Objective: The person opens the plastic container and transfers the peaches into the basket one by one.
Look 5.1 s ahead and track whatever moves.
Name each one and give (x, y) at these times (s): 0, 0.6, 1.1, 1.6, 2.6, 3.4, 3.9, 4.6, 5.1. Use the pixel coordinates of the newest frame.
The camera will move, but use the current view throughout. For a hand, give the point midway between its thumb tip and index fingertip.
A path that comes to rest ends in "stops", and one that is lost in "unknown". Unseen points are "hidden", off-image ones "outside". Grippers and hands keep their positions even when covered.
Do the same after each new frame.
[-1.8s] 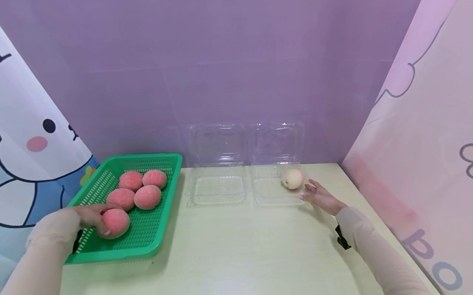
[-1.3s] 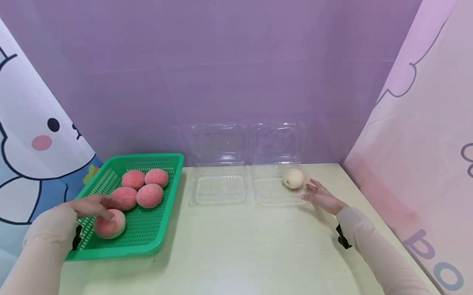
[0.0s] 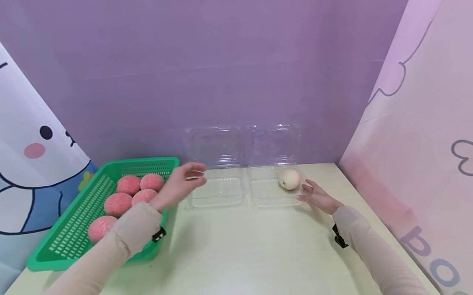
pink and cream peach: (289, 179) (289, 179) (289, 179) (294, 180) (280, 180) (273, 180) (273, 177) (258, 164) (243, 163)
left hand: (204, 174) (258, 183) (283, 181) (294, 180) (281, 180) (275, 182) (274, 177) (260, 165) (247, 165)

